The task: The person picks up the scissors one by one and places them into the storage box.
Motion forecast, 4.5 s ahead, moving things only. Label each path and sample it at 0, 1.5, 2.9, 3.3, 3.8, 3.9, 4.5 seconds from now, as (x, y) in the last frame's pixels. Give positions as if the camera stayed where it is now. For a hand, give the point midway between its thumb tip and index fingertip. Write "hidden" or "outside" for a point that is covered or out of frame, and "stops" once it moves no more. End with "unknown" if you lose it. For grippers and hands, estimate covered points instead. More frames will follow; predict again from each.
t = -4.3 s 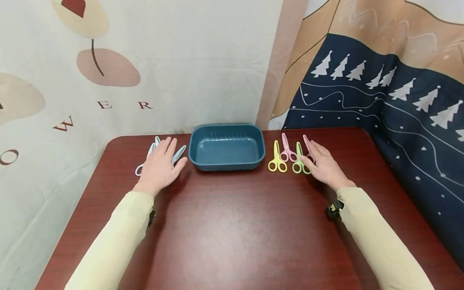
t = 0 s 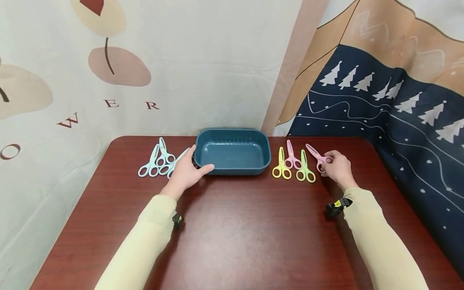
pink scissors: (318, 156) (304, 143) (282, 141) (277, 143) (271, 144) (270, 144) (263, 145)
right hand: (318, 160) (305, 146) (283, 144) (278, 145) (272, 146) (271, 146) (265, 146)

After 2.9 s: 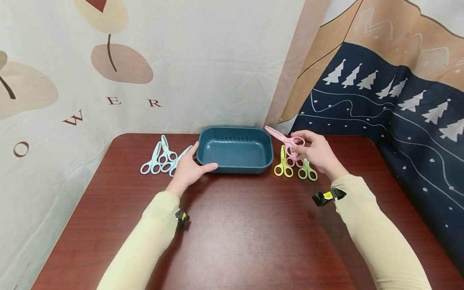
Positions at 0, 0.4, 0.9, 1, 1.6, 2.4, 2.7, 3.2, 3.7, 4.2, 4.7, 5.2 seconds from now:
pink scissors: (284, 139) (279, 141) (273, 142) (272, 142) (265, 143) (257, 145) (255, 145) (250, 146) (247, 149) (243, 153) (240, 158) (238, 160)
right hand: (286, 142) (280, 143) (274, 144) (274, 144) (267, 144) (261, 143) (258, 143) (253, 143) (248, 144) (243, 148) (240, 151) (241, 153)

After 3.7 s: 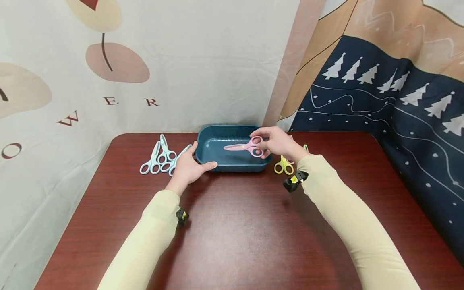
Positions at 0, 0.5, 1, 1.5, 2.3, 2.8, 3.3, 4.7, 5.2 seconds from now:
pink scissors: (246, 147) (243, 151) (239, 156) stops
right hand: (247, 142) (243, 146) (240, 149) (240, 151) (240, 154) (240, 155) (243, 152) (264, 146) (277, 145)

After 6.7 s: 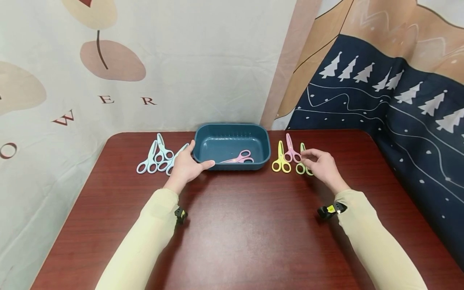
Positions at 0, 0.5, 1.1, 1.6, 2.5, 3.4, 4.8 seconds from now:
green scissors: (304, 160) (304, 160) (304, 160) (303, 159) (307, 158) (311, 156) (312, 150)
right hand: (296, 157) (298, 161) (297, 164) (297, 166) (300, 164) (309, 160) (315, 153)

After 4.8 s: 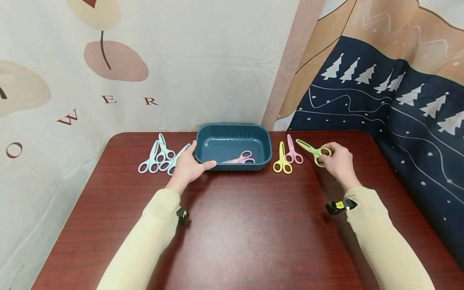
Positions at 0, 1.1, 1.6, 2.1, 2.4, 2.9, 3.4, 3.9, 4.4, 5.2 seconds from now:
green scissors: (313, 151) (306, 146) (300, 142) (292, 139) (288, 137) (280, 135) (274, 134) (267, 134) (261, 133) (247, 136)
right hand: (316, 154) (307, 146) (302, 143) (294, 140) (290, 137) (282, 136) (275, 134) (267, 133) (261, 132) (247, 131)

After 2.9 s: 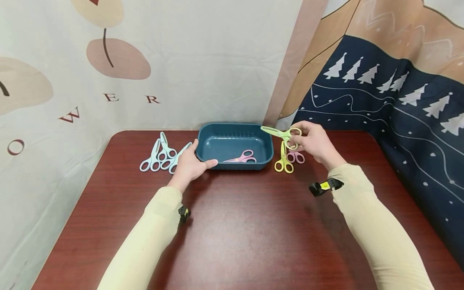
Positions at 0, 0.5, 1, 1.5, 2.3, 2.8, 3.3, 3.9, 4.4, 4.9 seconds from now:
green scissors: (282, 135) (275, 133) (268, 133) (263, 133) (249, 135) (242, 136) (235, 140) (228, 145) (225, 147) (226, 148)
right hand: (284, 135) (276, 133) (269, 132) (263, 131) (248, 130) (241, 130) (234, 134) (226, 138) (223, 140) (227, 140)

